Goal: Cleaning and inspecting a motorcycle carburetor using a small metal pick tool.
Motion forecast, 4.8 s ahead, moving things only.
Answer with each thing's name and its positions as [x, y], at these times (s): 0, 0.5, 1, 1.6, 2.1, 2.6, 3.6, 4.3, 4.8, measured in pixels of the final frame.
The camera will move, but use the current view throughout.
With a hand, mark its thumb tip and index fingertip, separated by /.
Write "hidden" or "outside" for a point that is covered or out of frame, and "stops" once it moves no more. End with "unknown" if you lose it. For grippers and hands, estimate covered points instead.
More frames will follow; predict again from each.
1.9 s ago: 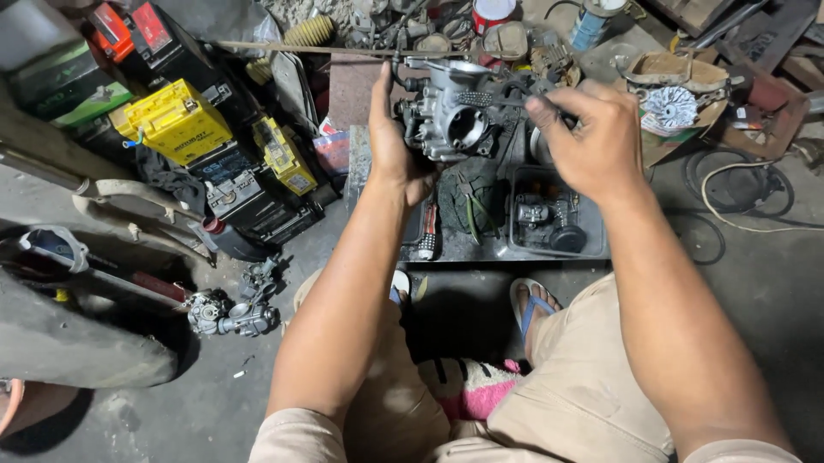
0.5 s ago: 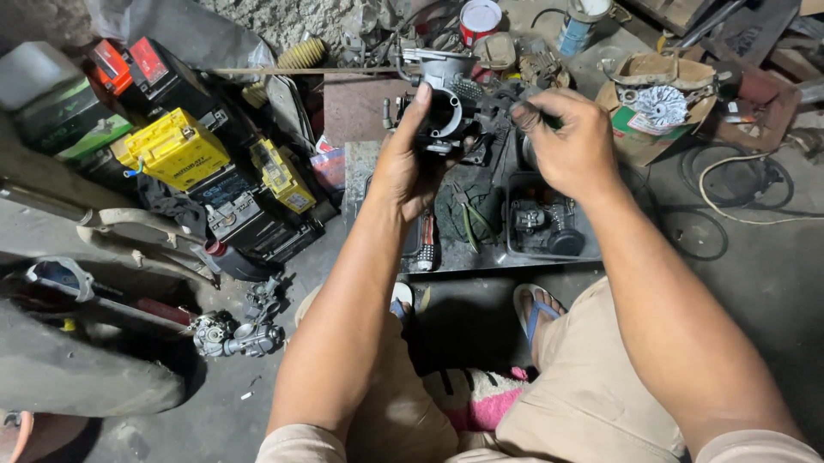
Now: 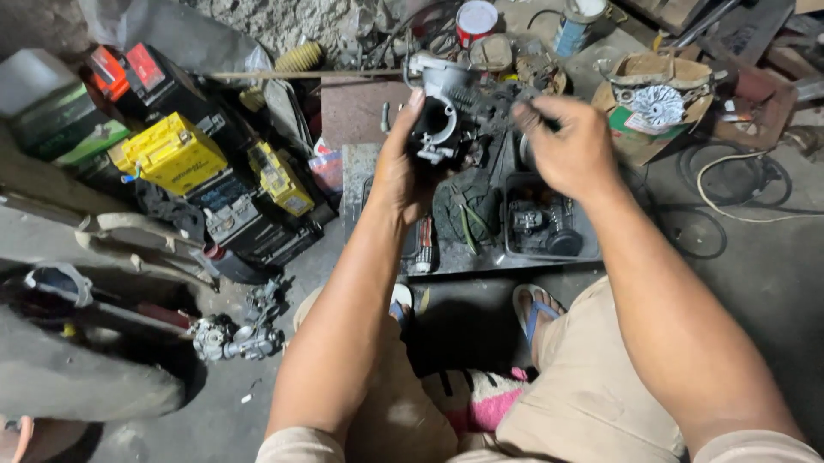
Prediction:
dark toothbrush with green-marked handle: [525, 109] [525, 100] [522, 109] [527, 106] [519, 116] [524, 106] [529, 99] [546, 88] [530, 99]
left hand: [414, 98]/[443, 107] [422, 99]/[452, 104] [396, 83]/[440, 99] [388, 95]/[438, 111] [393, 99]/[454, 111] [395, 101]/[462, 113] [389, 94]/[426, 102] [379, 98]/[441, 116] [382, 103]/[456, 118]
right hand: [519, 114]/[528, 103] [521, 103]/[525, 100] [513, 102]/[518, 123] [522, 109]/[525, 107] [515, 119]/[522, 119] [520, 108]/[529, 104] [518, 103]/[546, 88] [544, 84]/[568, 98] [522, 100]/[550, 99]

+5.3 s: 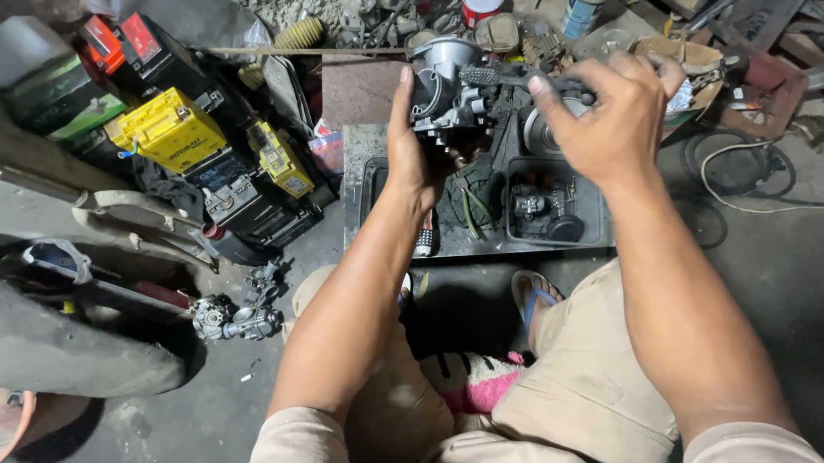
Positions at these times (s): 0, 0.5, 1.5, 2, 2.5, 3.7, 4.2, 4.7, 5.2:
dark toothbrush with green-marked handle: [539, 82] [538, 91] [543, 88] [551, 78] [540, 89] [535, 87] [545, 82] [526, 97] [525, 101]
left hand: [403, 76]/[447, 83] [409, 84]/[443, 84] [408, 80]/[474, 99] [403, 84]/[477, 94] [405, 77]/[475, 105] [393, 80]/[435, 85] [394, 76]/[464, 88] [395, 73]/[443, 77] [402, 77]/[454, 87]
right hand: [536, 83]/[565, 79] [526, 94]/[571, 81] [544, 81]/[563, 94] [551, 74]/[569, 99] [535, 88]/[567, 88] [534, 93]/[567, 86] [543, 84]/[565, 77] [519, 97]/[557, 92] [523, 104]/[551, 93]

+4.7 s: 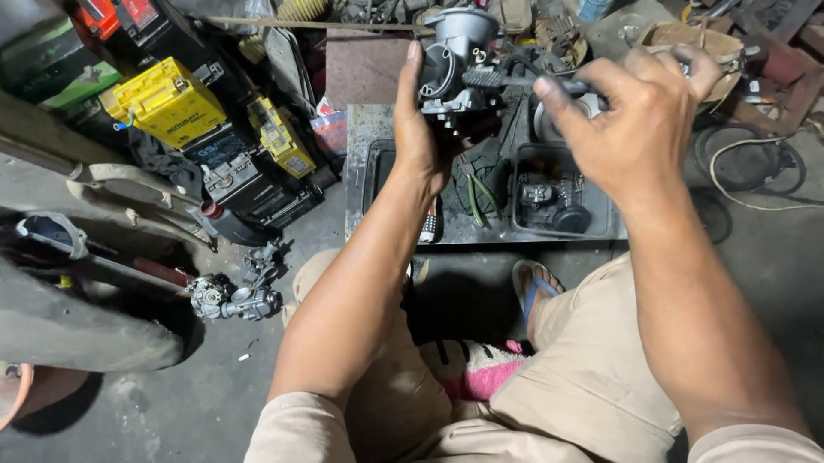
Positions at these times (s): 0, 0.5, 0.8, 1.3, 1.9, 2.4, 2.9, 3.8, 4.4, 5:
silver motorcycle carburetor: [457, 69] [464, 78] [474, 81] [466, 81] [453, 78] [460, 75] [464, 76] [452, 76] [432, 70] [464, 77]
dark toothbrush with green-marked handle: [545, 84] [543, 88] [533, 98] [543, 88] [555, 76] [547, 88] [537, 83] [541, 85] [526, 89] [560, 74]
left hand: [410, 54]/[459, 61] [417, 58]/[469, 71] [434, 60]/[476, 69] [424, 60]/[466, 66] [405, 59]/[476, 77] [411, 58]/[477, 71] [416, 61]/[485, 77] [410, 62]/[449, 64] [391, 64]/[429, 63] [411, 56]/[470, 71]
right hand: [538, 83]/[577, 80] [540, 92]/[571, 80] [518, 101]/[561, 83] [532, 95]/[576, 74] [547, 77]/[589, 79] [537, 86]/[578, 89] [523, 84]/[579, 80] [530, 78]/[578, 85] [531, 96]/[553, 93] [559, 74]/[587, 84]

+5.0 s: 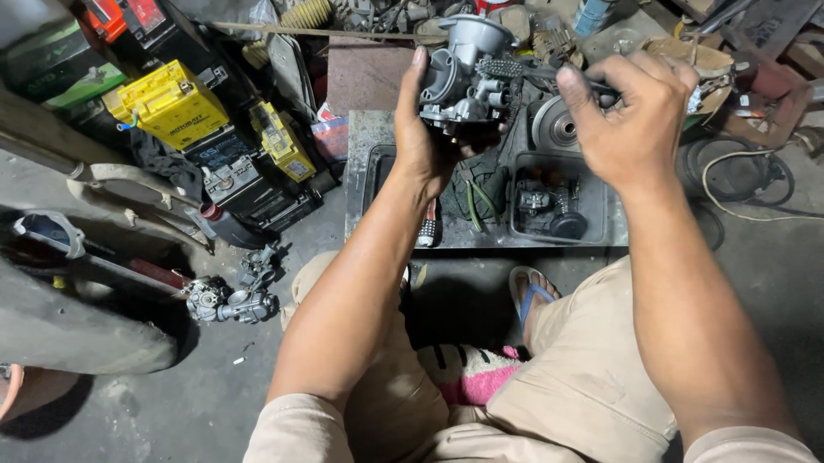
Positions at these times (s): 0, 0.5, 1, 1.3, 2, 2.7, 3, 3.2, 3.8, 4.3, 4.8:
silver motorcycle carburetor: [466, 77] [460, 78] [473, 86] [458, 76] [439, 71] [446, 79] [469, 82] [458, 76] [447, 73] stops
dark toothbrush with green-marked handle: [561, 76] [545, 88] [562, 76] [577, 67] [591, 56] [573, 70] [545, 74] [564, 65] stops
left hand: [414, 56]/[472, 71] [418, 62]/[450, 58] [423, 61]/[496, 83] [403, 61]/[476, 69] [381, 63]/[468, 57] [387, 72]/[476, 71] [411, 69]/[490, 69] [400, 69]/[488, 63] [388, 72]/[472, 62] [390, 74]/[479, 69] [390, 76]/[479, 69]
right hand: [561, 76]/[588, 87] [539, 87]/[580, 86] [556, 71]/[587, 92] [576, 65]/[606, 86] [590, 54]/[616, 76] [567, 67]/[599, 77] [542, 74]/[569, 74] [555, 67]/[586, 72] [563, 66]/[589, 79] stops

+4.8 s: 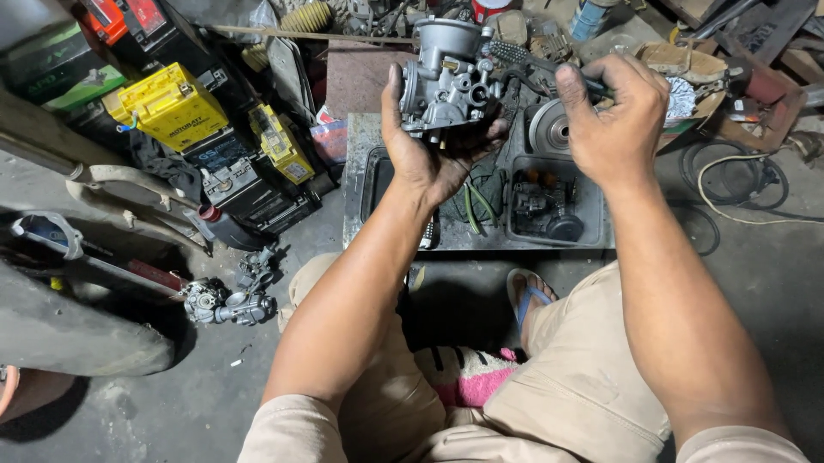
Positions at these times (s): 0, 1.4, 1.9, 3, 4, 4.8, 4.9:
silver motorcycle carburetor: [448, 80] [450, 82] [448, 79] [452, 82] [471, 88] [456, 75] [455, 71]
dark toothbrush with green-marked handle: [564, 73] [563, 77] [553, 75] [552, 79] [556, 77] [540, 87] [536, 88]
left hand: [388, 79]/[476, 73] [391, 76]/[474, 69] [388, 80]/[476, 75] [395, 81]/[479, 79] [425, 74]/[456, 68] [483, 98]/[402, 78] [487, 100]/[416, 71]
right hand: [557, 70]/[583, 86] [556, 72]/[570, 98] [546, 78]/[582, 76] [539, 87]/[579, 77] [552, 82]/[576, 80] [538, 96]/[560, 97] [534, 100]/[553, 99]

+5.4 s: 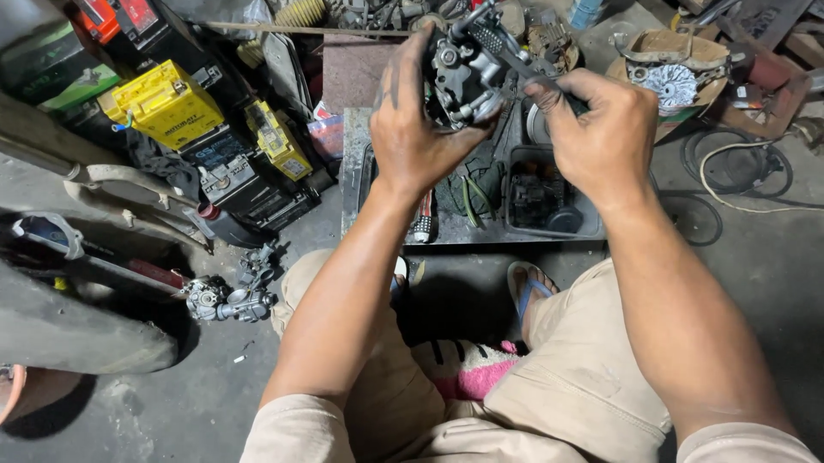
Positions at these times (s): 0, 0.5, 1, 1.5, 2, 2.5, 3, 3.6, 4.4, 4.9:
silver motorcycle carburetor: [463, 69] [434, 55] [444, 56] [423, 54] [423, 54] [433, 57] [435, 57] [432, 62] [437, 78] [387, 98]
dark toothbrush with green-marked handle: [533, 78] [527, 82] [537, 64] [519, 85] [524, 83] [511, 89] [510, 106] [520, 86] [509, 85] [521, 104]
left hand: [492, 106]/[422, 26] [465, 87]/[386, 21] [474, 98]/[395, 22] [459, 82]/[382, 30] [460, 86]/[380, 26] [467, 90]/[385, 17] [459, 92]/[389, 14] [458, 81]/[411, 46] [410, 68]/[432, 49] [336, 70]/[376, 80]
right hand: [536, 89]/[553, 86] [525, 90]/[547, 104] [544, 77]/[549, 79] [525, 98]/[534, 90] [526, 91]/[545, 84] [519, 105]/[533, 102] [516, 114]/[528, 110] [522, 97]/[533, 85] [516, 96]/[527, 81] [525, 120]/[532, 107]

